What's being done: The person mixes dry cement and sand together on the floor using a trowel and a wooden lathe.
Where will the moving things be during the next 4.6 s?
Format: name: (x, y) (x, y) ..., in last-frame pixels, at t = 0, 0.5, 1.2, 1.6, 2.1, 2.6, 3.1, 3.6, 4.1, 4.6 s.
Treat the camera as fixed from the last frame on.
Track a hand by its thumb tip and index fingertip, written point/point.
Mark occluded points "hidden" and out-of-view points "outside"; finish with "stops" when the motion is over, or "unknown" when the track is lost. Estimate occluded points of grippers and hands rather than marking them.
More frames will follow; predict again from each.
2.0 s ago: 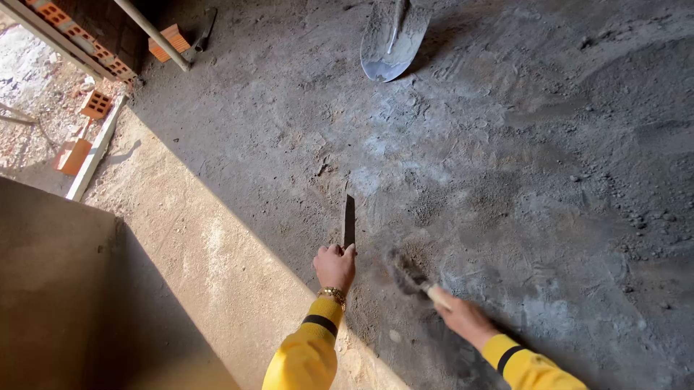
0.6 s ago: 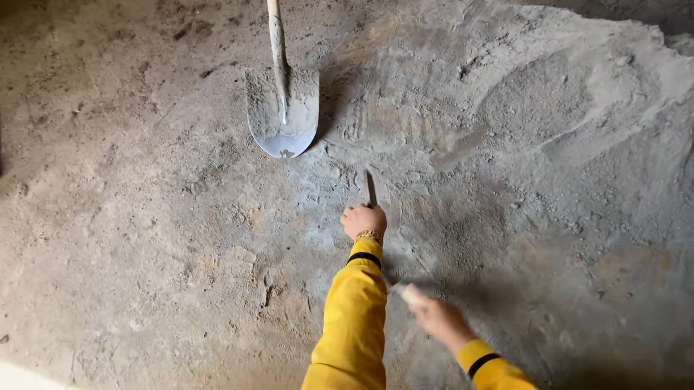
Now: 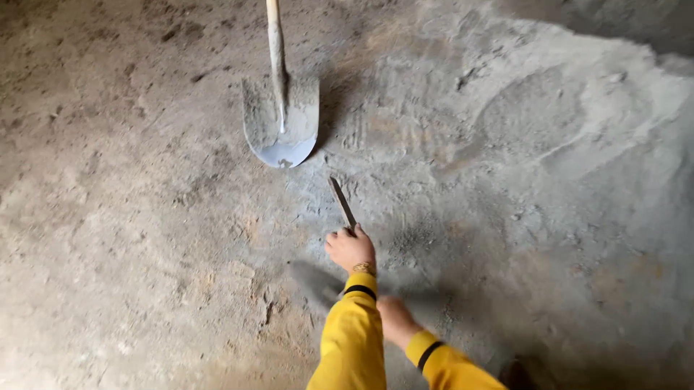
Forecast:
trowel with wooden handle: (327, 292) (403, 196) (469, 171) (340, 200) (371, 221) (429, 204) (433, 227) (436, 240) (428, 356) (492, 216)
flat wooden lath: (343, 204) (313, 205) (306, 206) (324, 202) (332, 198) (366, 205) (384, 209) (365, 212) (401, 204) (380, 209)
left hand: (356, 223)/(348, 233) (321, 228)/(309, 232) (317, 231)/(308, 238) (328, 228)/(319, 234) (340, 224)/(331, 230) (366, 226)/(354, 231) (382, 226)/(372, 229) (368, 228)/(358, 232) (399, 221)/(389, 225) (375, 228)/(364, 231)
right hand: (384, 286)/(383, 272) (409, 222)/(412, 225) (448, 189)/(449, 194) (354, 220)/(354, 212) (399, 238)/(400, 236) (440, 237)/(442, 235) (451, 261)/(456, 249) (463, 276)/(465, 266) (486, 367)/(479, 341) (514, 252)/(516, 252)

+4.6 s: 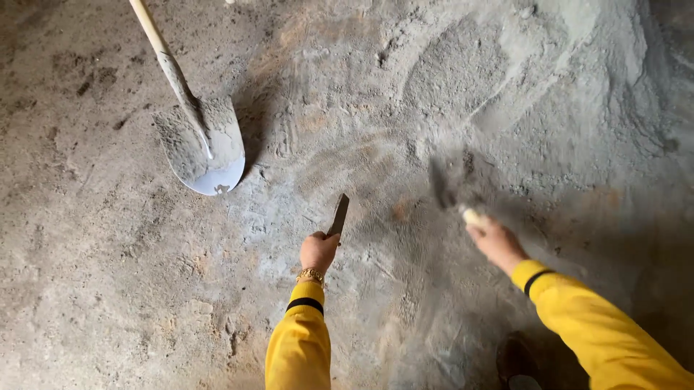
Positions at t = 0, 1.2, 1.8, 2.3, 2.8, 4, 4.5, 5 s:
trowel with wooden handle: (450, 198) (493, 215) (474, 238) (393, 230) (489, 143) (421, 146) (338, 145) (310, 151)
flat wooden lath: (338, 217) (438, 229) (442, 230) (382, 217) (391, 209) (324, 121) (297, 129) (277, 140)
left hand: (337, 237)/(329, 243) (435, 252)/(424, 261) (440, 250)/(435, 260) (386, 239)/(383, 253) (395, 228)/(386, 241) (341, 135)/(334, 143) (311, 151)/(302, 161) (298, 156)/(294, 167)
right hand: (476, 230)/(482, 228) (529, 245)/(526, 229) (504, 257)/(494, 240) (423, 232)/(425, 237) (489, 164)/(486, 180) (423, 172)/(427, 176) (354, 174)/(360, 176) (324, 156)/(327, 160)

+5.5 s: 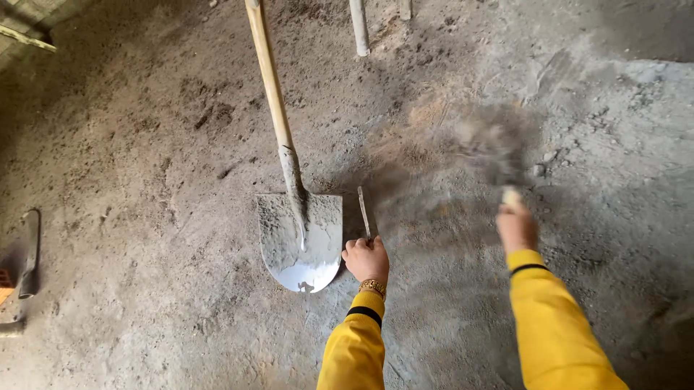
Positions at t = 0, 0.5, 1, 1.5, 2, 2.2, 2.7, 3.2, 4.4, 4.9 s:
trowel with wooden handle: (507, 180) (360, 188) (531, 176) (488, 197) (422, 253) (517, 231) (488, 236) (553, 257) (377, 181) (596, 176)
flat wooden lath: (364, 214) (354, 219) (377, 223) (401, 226) (400, 216) (408, 222) (447, 223) (445, 234) (360, 241) (403, 233)
left hand: (377, 236)/(371, 246) (365, 246)/(356, 254) (386, 249)/(379, 254) (399, 247)/(392, 253) (407, 238)/(403, 246) (411, 243)/(404, 250) (446, 246)/(437, 252) (438, 253)/(429, 256) (370, 262)/(364, 270) (405, 259)/(399, 264)
right hand: (492, 210)/(492, 204) (377, 209)/(381, 202) (518, 199)/(514, 200) (480, 227)/(487, 233) (442, 287)/(439, 268) (517, 269)/(525, 281) (505, 278)/(509, 266) (554, 297)/(558, 287) (393, 207)/(394, 198) (565, 202)/(562, 201)

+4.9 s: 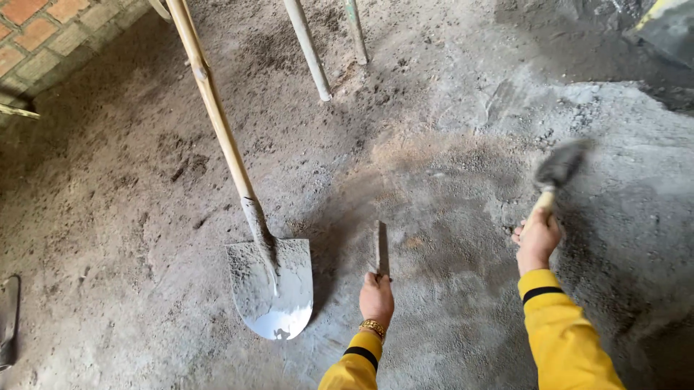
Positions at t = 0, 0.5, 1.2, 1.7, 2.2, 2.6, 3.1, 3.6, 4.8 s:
trowel with wooden handle: (555, 178) (343, 205) (569, 171) (523, 229) (497, 255) (542, 258) (516, 286) (607, 276) (471, 237)
flat wooden lath: (381, 249) (382, 268) (409, 259) (431, 253) (440, 254) (463, 266) (461, 251) (503, 260) (417, 236)
right hand: (530, 205)/(528, 205) (363, 220)/(365, 210) (545, 198)/(534, 206) (546, 263)/(546, 266) (530, 299)/(529, 301) (565, 303)/(566, 301) (560, 336)/(562, 344) (633, 335)/(636, 329) (507, 269)/(503, 269)

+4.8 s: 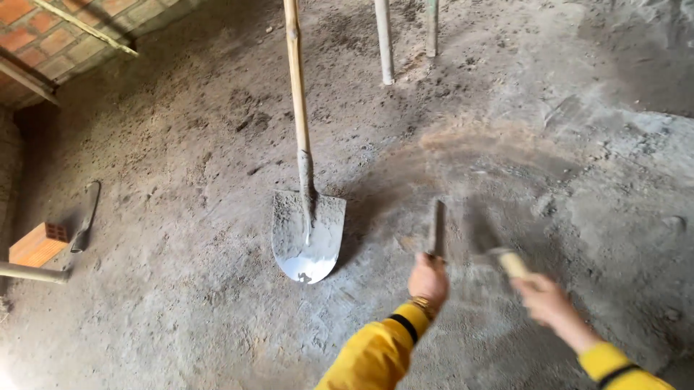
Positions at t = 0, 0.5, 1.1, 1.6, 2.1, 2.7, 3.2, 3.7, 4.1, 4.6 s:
trowel with wooden handle: (490, 243) (440, 214) (394, 268) (464, 220) (485, 188) (483, 216) (501, 242) (669, 241) (460, 243) (428, 278)
flat wooden lath: (436, 230) (364, 226) (375, 224) (391, 226) (386, 236) (436, 233) (442, 238) (471, 244) (420, 231) (371, 209)
left hand: (439, 260)/(431, 264) (370, 250)/(365, 254) (378, 251)/(372, 257) (396, 250)/(390, 257) (388, 261)/(383, 267) (434, 260)/(432, 267) (436, 262)/(435, 269) (463, 270)/(462, 277) (422, 254)/(420, 261) (366, 235)/(363, 243)
right hand: (520, 280)/(516, 280) (454, 244)/(461, 242) (429, 291)/(429, 278) (477, 253)/(475, 252) (488, 211)/(488, 215) (497, 247)/(503, 236) (519, 275)/(526, 268) (660, 282)/(648, 282) (489, 275)/(494, 257) (474, 299)/(472, 275)

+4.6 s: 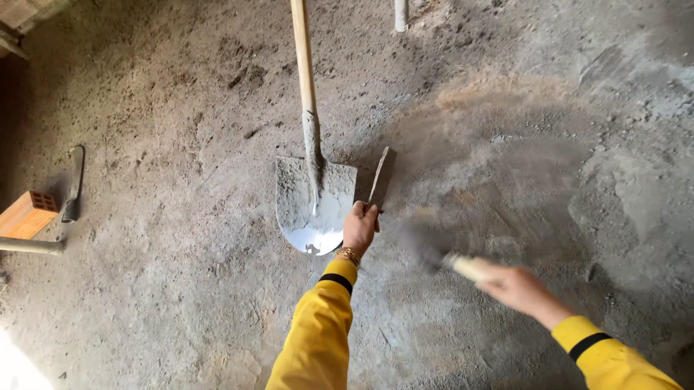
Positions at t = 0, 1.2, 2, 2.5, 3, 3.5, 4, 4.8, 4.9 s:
trowel with wooden handle: (436, 253) (468, 196) (584, 222) (521, 218) (563, 173) (488, 183) (396, 180) (438, 137) (371, 136)
flat wooden lath: (381, 179) (404, 198) (451, 207) (525, 217) (485, 177) (464, 142) (526, 112) (392, 116) (388, 114)
left hand: (374, 206)/(369, 215) (395, 219)/(389, 227) (441, 231)/(438, 240) (511, 240)/(498, 247) (475, 201)/(457, 205) (458, 165)/(448, 167) (515, 139)/(503, 147) (393, 136)/(386, 143) (389, 136)/(384, 143)
right hand: (484, 277)/(483, 252) (482, 234)/(485, 222) (580, 268)/(596, 254) (532, 242)/(537, 232) (553, 212)/(547, 222) (504, 218)/(508, 207) (469, 200)/(471, 201) (447, 165)/(457, 159) (402, 168)/(405, 166)

